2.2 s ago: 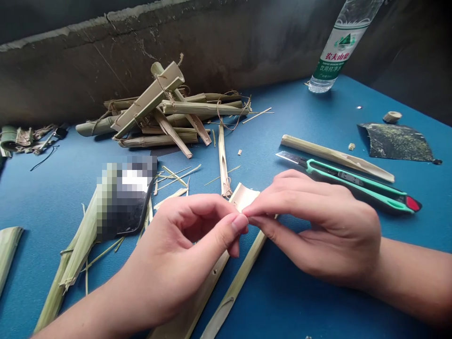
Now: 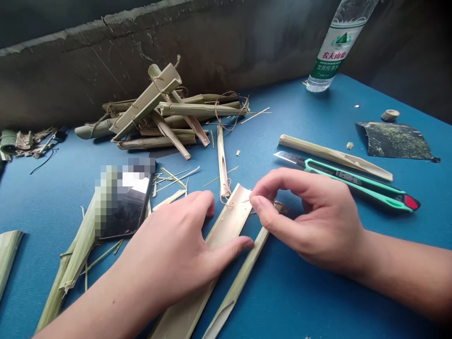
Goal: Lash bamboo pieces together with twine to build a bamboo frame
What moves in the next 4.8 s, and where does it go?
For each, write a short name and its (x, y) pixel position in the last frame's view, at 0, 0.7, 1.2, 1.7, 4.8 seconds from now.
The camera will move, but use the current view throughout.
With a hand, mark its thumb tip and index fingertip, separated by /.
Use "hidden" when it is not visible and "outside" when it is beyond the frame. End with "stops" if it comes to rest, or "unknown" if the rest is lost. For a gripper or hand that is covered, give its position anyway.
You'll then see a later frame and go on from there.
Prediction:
wide split bamboo slat with holes: (206, 266) (214, 254) (215, 254) stops
short piece of brown twine: (254, 205) (271, 212) (269, 212) (268, 212) (261, 208)
left hand: (245, 234)/(210, 226) (243, 228)/(232, 246) (247, 231)/(235, 247) (244, 231)/(229, 250) (246, 210)/(235, 242)
right hand: (256, 201)/(256, 206) (258, 207)/(271, 217) (255, 209)/(268, 218) (255, 209)/(267, 218) (254, 210)/(249, 212)

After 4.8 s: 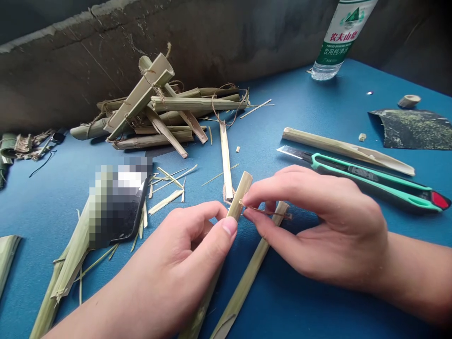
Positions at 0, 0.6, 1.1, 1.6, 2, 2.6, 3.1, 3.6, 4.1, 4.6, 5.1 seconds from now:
wide split bamboo slat with holes: (214, 264) (217, 262) (217, 263) (219, 262) (216, 258) (213, 250) (214, 250) (218, 249) (204, 283) (207, 285) (209, 281)
short piece of brown twine: (263, 211) (260, 208) (247, 208) (245, 209) (245, 204) (254, 202) (249, 204) (245, 198) (237, 204) (235, 203) (235, 202)
left hand: (245, 214)/(234, 249) (245, 224)/(237, 252) (243, 225)/(236, 253) (243, 228)/(229, 257) (242, 228)/(230, 249) (242, 228)/(224, 233) (243, 226)/(224, 235) (248, 237)/(223, 234) (224, 208)/(228, 192) (226, 197)/(235, 203) (224, 202)/(238, 205)
right hand: (255, 213)/(249, 217) (257, 207)/(258, 219) (254, 213)/(255, 222) (255, 210)/(263, 227) (249, 207)/(257, 221) (248, 215)/(248, 207) (253, 202)/(257, 217) (253, 207)/(250, 220) (243, 209)/(235, 218) stops

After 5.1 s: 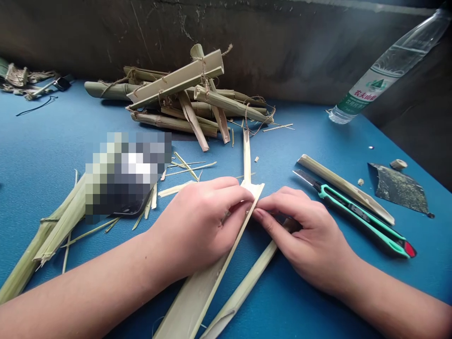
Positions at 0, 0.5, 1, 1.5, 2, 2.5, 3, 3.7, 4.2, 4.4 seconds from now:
wide split bamboo slat with holes: (208, 276) (209, 274) (215, 269) (214, 271) (216, 273) (213, 269) (195, 289) stops
short piece of brown twine: (253, 207) (258, 206) (261, 212) (264, 216) (254, 206) (255, 205) (258, 234) (263, 221) (254, 212) (264, 218)
left hand: (245, 205)/(255, 211) (244, 199)/(248, 206) (241, 197)/(247, 199) (247, 211)/(252, 214) (241, 202)/(252, 190) (242, 203)/(254, 198) (241, 191)/(247, 192) (243, 187)/(243, 189) (244, 187)/(242, 187) (251, 195)/(245, 195)
right hand: (259, 213)/(252, 220) (256, 215)/(262, 190) (248, 223)/(255, 192) (249, 224)/(254, 193) (248, 223)/(254, 194) (250, 224)/(257, 186) (251, 221)/(254, 203) (270, 224)/(276, 208) (265, 230)/(265, 219) (275, 221)/(269, 221)

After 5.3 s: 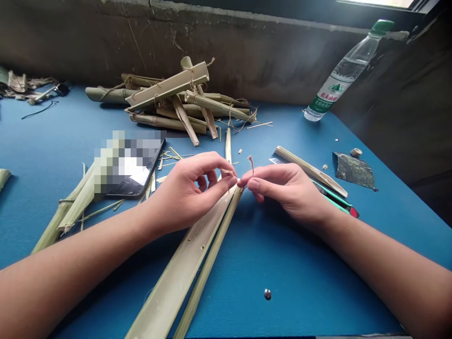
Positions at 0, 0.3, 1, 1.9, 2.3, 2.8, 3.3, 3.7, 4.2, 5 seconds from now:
long narrow green bamboo strip: (207, 266) (205, 272) (208, 270) (209, 267) (211, 266) (217, 266) (218, 261) (219, 260) (216, 262) (211, 258)
short piece of brown twine: (244, 181) (239, 185) (243, 180) (239, 184) (237, 187) (236, 192) (240, 186) (238, 186) (236, 195) (241, 188)
left hand: (240, 182)/(238, 183) (239, 186)/(236, 184) (235, 192)/(245, 186) (235, 189)/(236, 195) (233, 190)/(237, 193) (233, 190)/(236, 194) (233, 189)/(236, 192) (233, 189)/(236, 191) (234, 192)/(237, 195) (233, 190)/(235, 194)
right hand: (244, 184)/(240, 183) (238, 194)/(243, 187) (233, 194)/(234, 192) (238, 196)/(241, 181) (243, 192)/(230, 191) (248, 193)/(240, 203) (243, 189)/(244, 186) (244, 192)/(241, 191) (245, 204)/(237, 203) (251, 184)/(254, 194)

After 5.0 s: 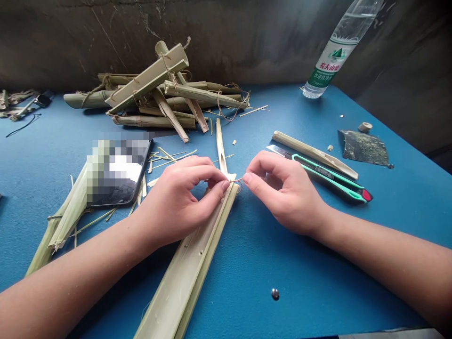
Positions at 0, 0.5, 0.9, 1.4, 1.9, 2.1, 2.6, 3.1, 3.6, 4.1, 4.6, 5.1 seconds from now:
short piece of brown twine: (236, 183) (234, 187) (233, 187) (229, 189) (228, 185) (226, 186) (232, 180) (234, 185) (233, 178) (234, 179) (235, 184) (228, 188)
left hand: (227, 187)/(230, 191) (221, 183)/(219, 193) (223, 185)/(223, 194) (222, 184)/(222, 192) (219, 191)/(216, 199) (216, 189)/(212, 198) (226, 198)/(227, 203) (229, 186)/(235, 184) (228, 192)/(236, 190) (230, 189)/(229, 194) (226, 193)/(231, 196) (217, 186)/(217, 192)
right hand: (246, 177)/(251, 188) (247, 189)/(259, 196) (238, 183)/(250, 195) (234, 191)/(248, 197) (233, 189)/(233, 182) (237, 184)/(235, 181) (239, 180)/(236, 178) (234, 187)/(225, 187) (234, 188)/(229, 189) (234, 184)/(229, 188) (234, 184)/(233, 189) (233, 191)/(230, 195)

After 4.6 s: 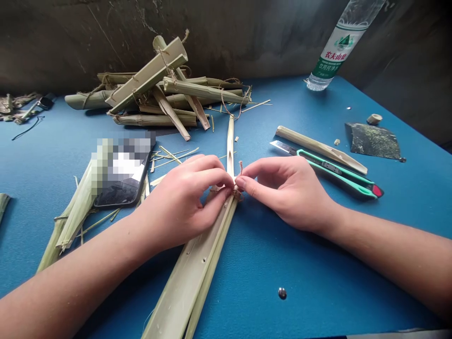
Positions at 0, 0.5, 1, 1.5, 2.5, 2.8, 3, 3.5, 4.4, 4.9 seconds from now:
left hand: (229, 191)/(234, 194) (220, 184)/(219, 190) (220, 185)/(219, 195) (229, 190)/(235, 191) (230, 189)/(234, 193) (229, 186)/(234, 190) (230, 188)/(237, 190) (230, 191)/(233, 195) (232, 189)/(234, 194) (234, 189)/(237, 192)
right hand: (237, 181)/(236, 187) (236, 188)/(234, 193) (237, 187)/(235, 192) (237, 182)/(241, 188) (238, 181)/(246, 185) (239, 194)/(241, 193) (242, 193)/(237, 196) (239, 194)/(240, 194) (243, 190)/(233, 190) (243, 186)/(237, 193)

